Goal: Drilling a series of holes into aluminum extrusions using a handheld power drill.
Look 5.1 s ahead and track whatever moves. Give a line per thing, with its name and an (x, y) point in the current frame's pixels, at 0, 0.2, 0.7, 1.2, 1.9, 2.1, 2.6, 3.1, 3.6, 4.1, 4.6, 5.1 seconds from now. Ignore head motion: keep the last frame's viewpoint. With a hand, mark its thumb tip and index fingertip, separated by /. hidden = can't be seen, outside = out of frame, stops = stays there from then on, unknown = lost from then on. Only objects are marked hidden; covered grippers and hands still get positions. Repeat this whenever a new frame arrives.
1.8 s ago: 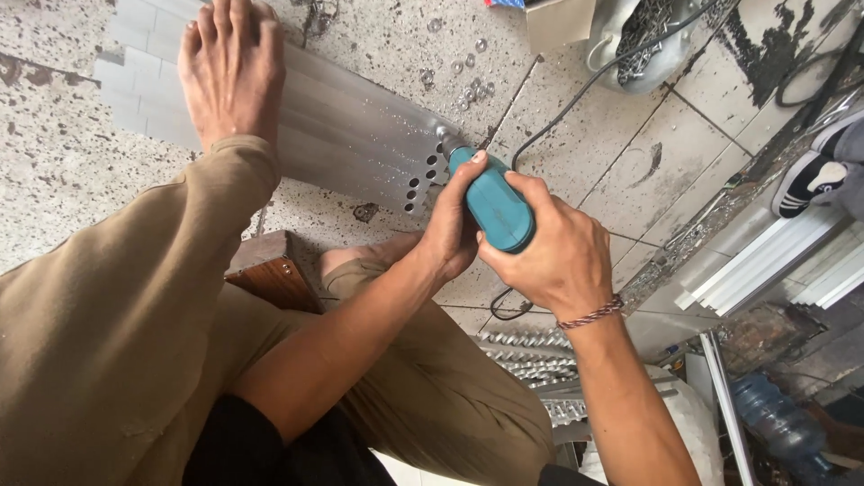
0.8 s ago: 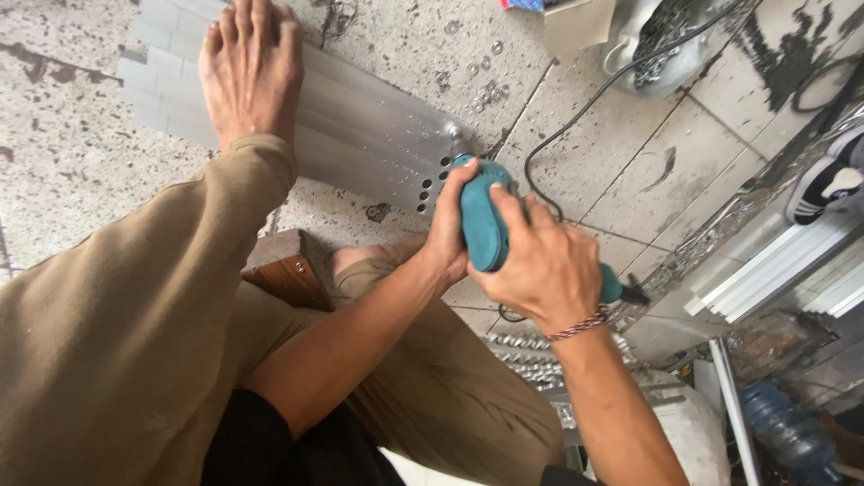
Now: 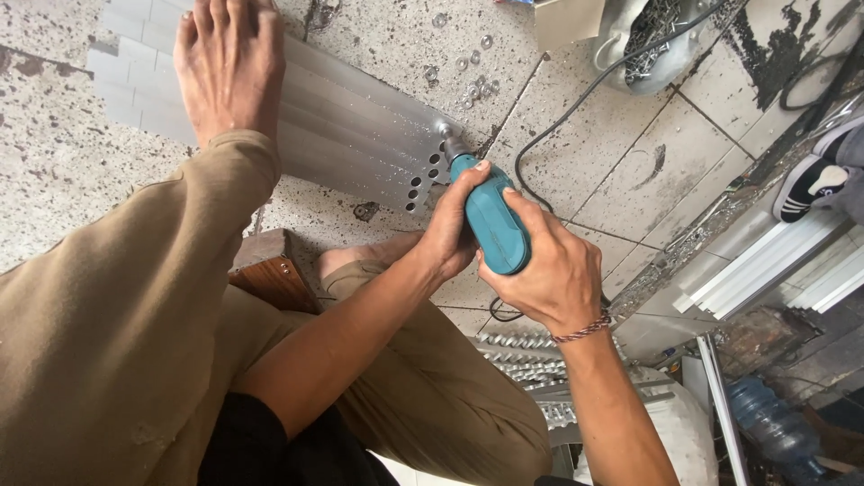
teal corded power drill: (490, 216) (492, 217) (494, 219) (497, 227) (501, 228) (503, 243) (469, 260) (503, 278) (533, 254) (553, 267) (554, 291) (554, 291)
left hand: (488, 157)/(488, 171) (487, 160)/(487, 174) (499, 162)/(490, 175) (519, 182)/(483, 180) (517, 178)/(487, 184) (507, 173)/(483, 186) (506, 226)/(496, 220) (544, 250)/(531, 243) (430, 240)/(418, 227) (300, 199)/(232, 200) (252, 169)/(172, 98) (223, 202)/(173, 106)
right hand: (480, 255)/(507, 193) (480, 256)/(506, 192) (482, 256)/(513, 196) (484, 266)/(524, 211) (488, 269)/(527, 219) (488, 286)/(528, 235) (435, 341)/(498, 259) (472, 301)/(508, 248) (506, 254)/(551, 222) (506, 239)/(561, 228) (414, 254)/(483, 220) (414, 248)/(478, 216)

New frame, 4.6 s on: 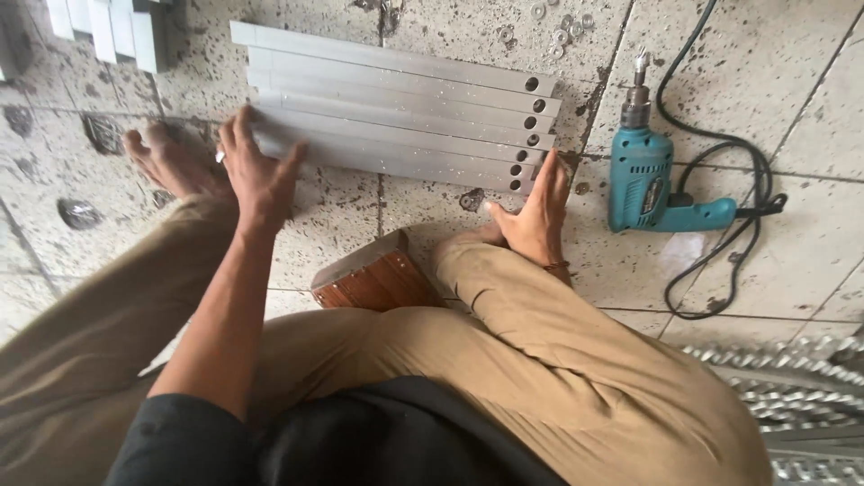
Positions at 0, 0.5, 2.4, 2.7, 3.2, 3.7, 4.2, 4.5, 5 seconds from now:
bundle of three aluminum tubes: (387, 151) (391, 160) outside (590, 66) outside (408, 159) (414, 179) (392, 200) (419, 208)
bundle of four aluminum tubes: (396, 90) (396, 90) (396, 90) (396, 90) (396, 90) (396, 90) (396, 90) (396, 90) (427, 103)
left hand: (308, 144)/(249, 106) (304, 179)/(259, 116) (240, 193)/outside (454, 175)/(433, 93) (521, 206)/(483, 161) (407, 179)/(437, 163) (376, 162)/(405, 135) (372, 194)/(393, 142) (419, 154)/(441, 63)
right hand: (489, 206)/(554, 148) (491, 201)/(549, 146) (598, 147)/(641, 109) (654, 146)/(598, 74) (556, 79)/(489, 54) (459, 161)/(438, 159) (572, 155)/(574, 121) (606, 229)/(622, 196) (536, 247)/(547, 220)

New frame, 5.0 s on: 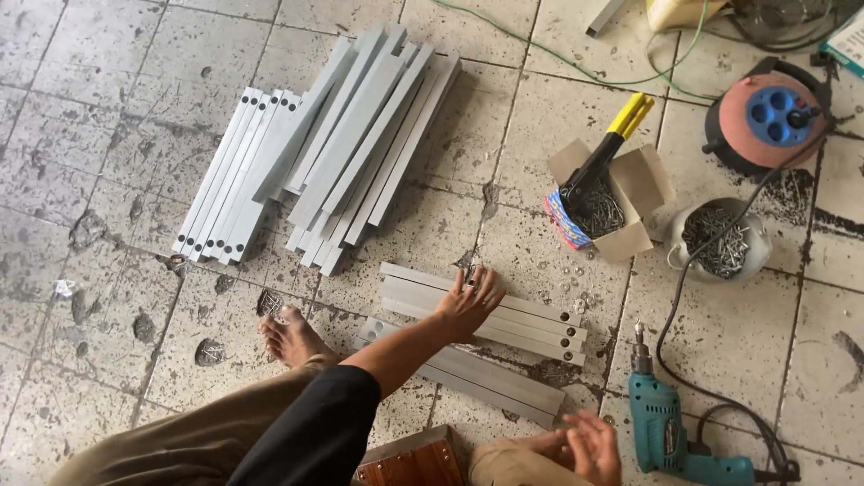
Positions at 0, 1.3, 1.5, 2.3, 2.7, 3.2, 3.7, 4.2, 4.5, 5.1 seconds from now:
bundle of four aluminum tubes: (483, 313) (599, 268) (539, 235) (424, 267) (369, 256) (402, 281) (469, 297) (437, 293) stops
left hand: (478, 344)/(503, 287) (550, 272)/(597, 262) (527, 271)/(554, 261) (446, 249)/(385, 219) (366, 220)/(344, 194) (421, 287)/(380, 267) (488, 283)/(430, 273) (459, 267)/(399, 294) (450, 266)/(391, 307) (444, 317)/(470, 269)
right hand: (569, 437)/(577, 416) (532, 400)/(526, 389) (531, 407)/(525, 399) (511, 336)/(506, 313) (527, 306)/(532, 284) (496, 264)/(508, 237) (535, 330)/(536, 311) (566, 361)/(560, 349) (576, 334)/(571, 316) (526, 382)/(552, 356)

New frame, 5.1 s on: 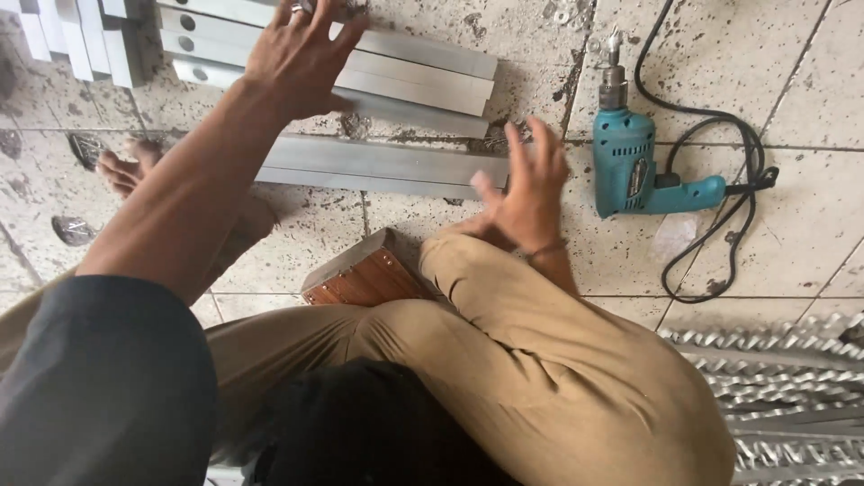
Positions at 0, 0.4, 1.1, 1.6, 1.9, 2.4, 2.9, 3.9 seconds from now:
teal corded power drill: (628, 165) (628, 165) (628, 165) (628, 165) (608, 199) (591, 214) (553, 199) (305, 207)
bundle of three aluminum tubes: (362, 165) (367, 158) (397, 136) (365, 142) stops
bundle of four aluminum tubes: (331, 68) (346, 74) (373, 70) (347, 78) (348, 88) stops
left hand: (349, 108)/(361, 12) (361, 117)/(392, 42) (388, 152)/(416, 33) (358, 107)/(386, 44) (361, 115)/(383, 50) (322, 50)/(245, 6) unknown
right hand: (477, 169)/(508, 125) (472, 178)/(478, 136) (453, 159)/(469, 107) (579, 194)/(657, 157) (578, 181)/(645, 136) (558, 186)/(642, 141) (526, 190)/(589, 142) (432, 294)/(405, 209)

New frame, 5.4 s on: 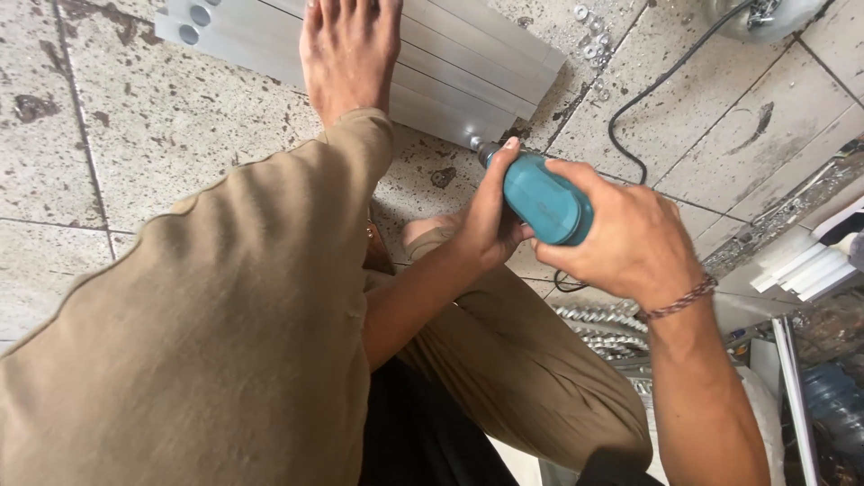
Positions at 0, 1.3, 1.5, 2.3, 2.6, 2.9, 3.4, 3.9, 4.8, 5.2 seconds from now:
teal corded power drill: (541, 197) (545, 194) (547, 200) (544, 204) (537, 206) (540, 208) (538, 211) (533, 244) (539, 247) (536, 240)
left hand: (516, 140)/(533, 167) (508, 147)/(539, 164) (512, 151)/(541, 168) (513, 155)/(541, 168) (510, 156)/(537, 172) (512, 158)/(535, 176) (514, 164)/(535, 175) (532, 177)/(520, 191) (558, 196)/(524, 189) (550, 189)/(521, 185)
right hand: (537, 246)/(555, 167) (545, 240)/(558, 163) (547, 246)/(564, 164) (543, 250)/(561, 170) (536, 251)/(556, 171) (540, 254)/(555, 176) (535, 256)/(555, 178) (517, 280)/(554, 209) (520, 289)/(563, 225) (517, 284)/(557, 217)

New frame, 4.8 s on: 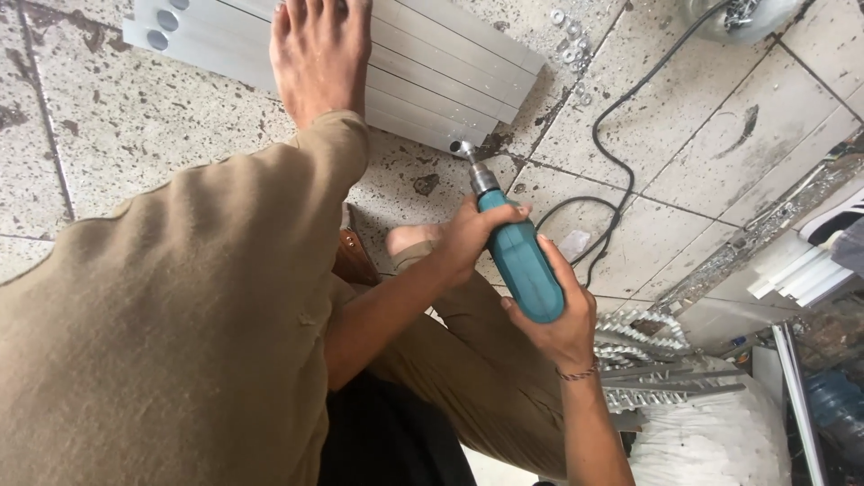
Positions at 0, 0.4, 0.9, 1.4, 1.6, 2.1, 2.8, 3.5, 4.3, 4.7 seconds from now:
teal corded power drill: (520, 258) (516, 251) (517, 252) (523, 251) (521, 247) (520, 237) (497, 241) (500, 245) (500, 240) (505, 237)
left hand: (538, 207)/(507, 199) (528, 201)/(503, 195) (533, 201)/(506, 191) (539, 202)/(507, 192) (534, 201)/(505, 196) (528, 183)/(503, 193) (514, 179)/(506, 195) (517, 179)/(508, 194) (517, 174)/(506, 192) (517, 169)/(505, 188)
right hand: (501, 301)/(543, 236) (498, 296)/(537, 228) (497, 296)/(540, 228) (503, 295)/(544, 231) (500, 292)/(542, 230) (496, 279)/(538, 214) (474, 285)/(517, 215) (480, 288)/(523, 215) (483, 285)/(521, 212) (491, 283)/(525, 208)

